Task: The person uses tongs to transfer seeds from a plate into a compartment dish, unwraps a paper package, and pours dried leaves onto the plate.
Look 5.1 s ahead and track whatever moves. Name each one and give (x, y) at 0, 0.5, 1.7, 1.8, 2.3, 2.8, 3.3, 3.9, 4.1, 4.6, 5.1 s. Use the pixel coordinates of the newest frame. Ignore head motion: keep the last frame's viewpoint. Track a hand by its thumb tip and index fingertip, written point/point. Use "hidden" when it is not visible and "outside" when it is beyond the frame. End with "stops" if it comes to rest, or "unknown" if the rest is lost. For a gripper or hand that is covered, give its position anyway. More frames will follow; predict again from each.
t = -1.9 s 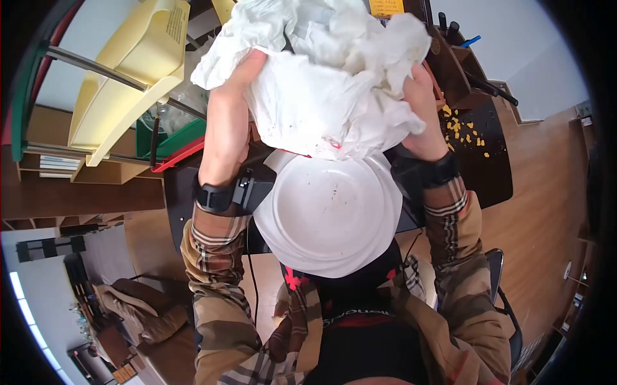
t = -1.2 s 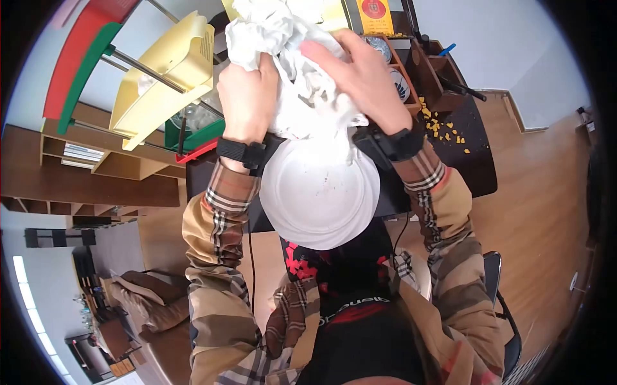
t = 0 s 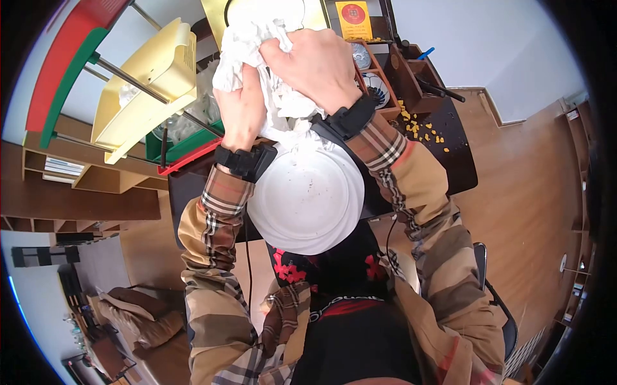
white paper package of dried tea leaves: (273, 69) (260, 77) (257, 84) (257, 122) (267, 103) (283, 93) (283, 97) (279, 105) (276, 108) (277, 114) (277, 118)
left hand: (247, 62)/(249, 49) (235, 60)/(240, 47) (225, 61)/(238, 53) (221, 58)/(236, 48) (232, 52)/(240, 64) (247, 79)/(251, 71) (233, 97)/(235, 82) (225, 115)/(226, 112) (221, 120)/(225, 112) (245, 137)/(248, 121) (260, 146)/(260, 130)
right hand: (272, 44)/(293, 52) (260, 47)/(282, 54) (249, 56)/(272, 66) (251, 51)/(272, 67) (262, 40)/(281, 49) (295, 18)/(313, 37) (297, 24)/(316, 40) (302, 20)/(325, 39) (303, 21)/(325, 39) (299, 19)/(318, 36) (298, 26)/(318, 41)

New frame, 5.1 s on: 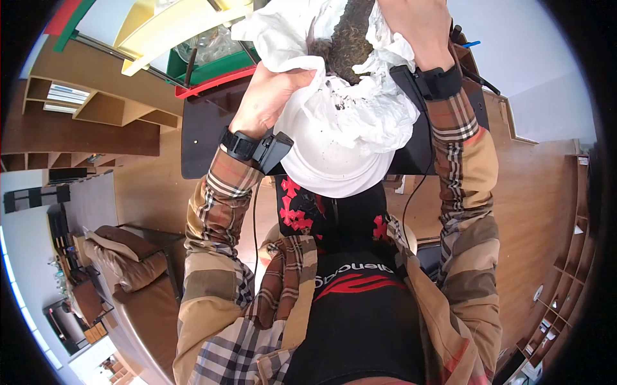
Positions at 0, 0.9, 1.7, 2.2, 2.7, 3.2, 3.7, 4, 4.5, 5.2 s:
white paper package of dried tea leaves: (337, 50) (322, 52) (319, 45) (336, 33) (336, 29) (334, 33) (343, 35) (352, 39) (356, 44) outside
left hand: (310, 74)/(311, 60) (307, 100)/(303, 71) (313, 92)/(311, 74) (333, 51)/(327, 42) (322, 30)/(314, 17) (313, 34)/(309, 26) (310, 41)/(319, 28) (314, 55)/(331, 33) (337, 104)/(355, 36) (315, 11)/outside
right hand: outside outside outside outside outside (370, 45)/outside (354, 40)/(368, 3) (366, 30)/outside (364, 33)/(362, 2) outside

